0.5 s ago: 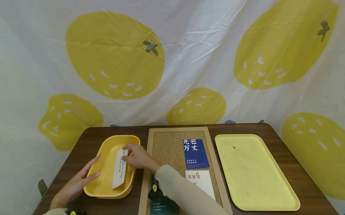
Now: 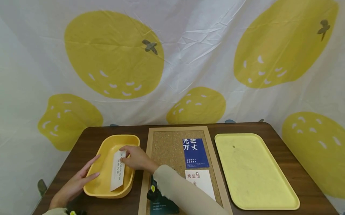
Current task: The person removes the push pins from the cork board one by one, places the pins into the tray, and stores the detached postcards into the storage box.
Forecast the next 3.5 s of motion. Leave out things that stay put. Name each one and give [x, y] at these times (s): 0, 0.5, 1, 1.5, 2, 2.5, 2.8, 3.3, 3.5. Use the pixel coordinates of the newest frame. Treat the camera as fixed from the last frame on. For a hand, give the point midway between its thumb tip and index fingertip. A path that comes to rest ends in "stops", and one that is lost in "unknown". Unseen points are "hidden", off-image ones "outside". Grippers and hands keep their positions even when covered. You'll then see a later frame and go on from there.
right hand: [125, 152] [127, 153] [128, 154] [127, 154] [128, 152] [136, 147] [142, 146] [151, 145] unknown

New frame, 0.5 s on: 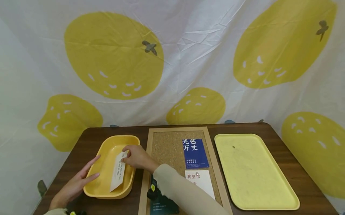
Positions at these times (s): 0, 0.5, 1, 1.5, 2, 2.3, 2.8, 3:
right hand: [127, 154] [128, 154] [127, 155] [128, 152] [136, 148] [142, 146] [151, 145] unknown

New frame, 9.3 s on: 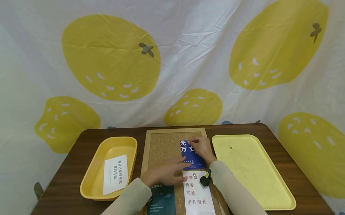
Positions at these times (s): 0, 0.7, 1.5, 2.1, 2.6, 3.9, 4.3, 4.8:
small metal push pin: [189, 142] [189, 142] [189, 142] [189, 142] [189, 142] [189, 141] [191, 142] [197, 140]

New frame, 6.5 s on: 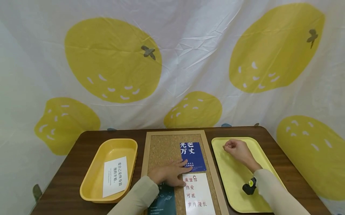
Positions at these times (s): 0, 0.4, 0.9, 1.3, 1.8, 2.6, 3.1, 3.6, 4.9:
right hand: [224, 145] [225, 149] [225, 151] [225, 151] [224, 151] [217, 147] [208, 146] [201, 145] [195, 142]

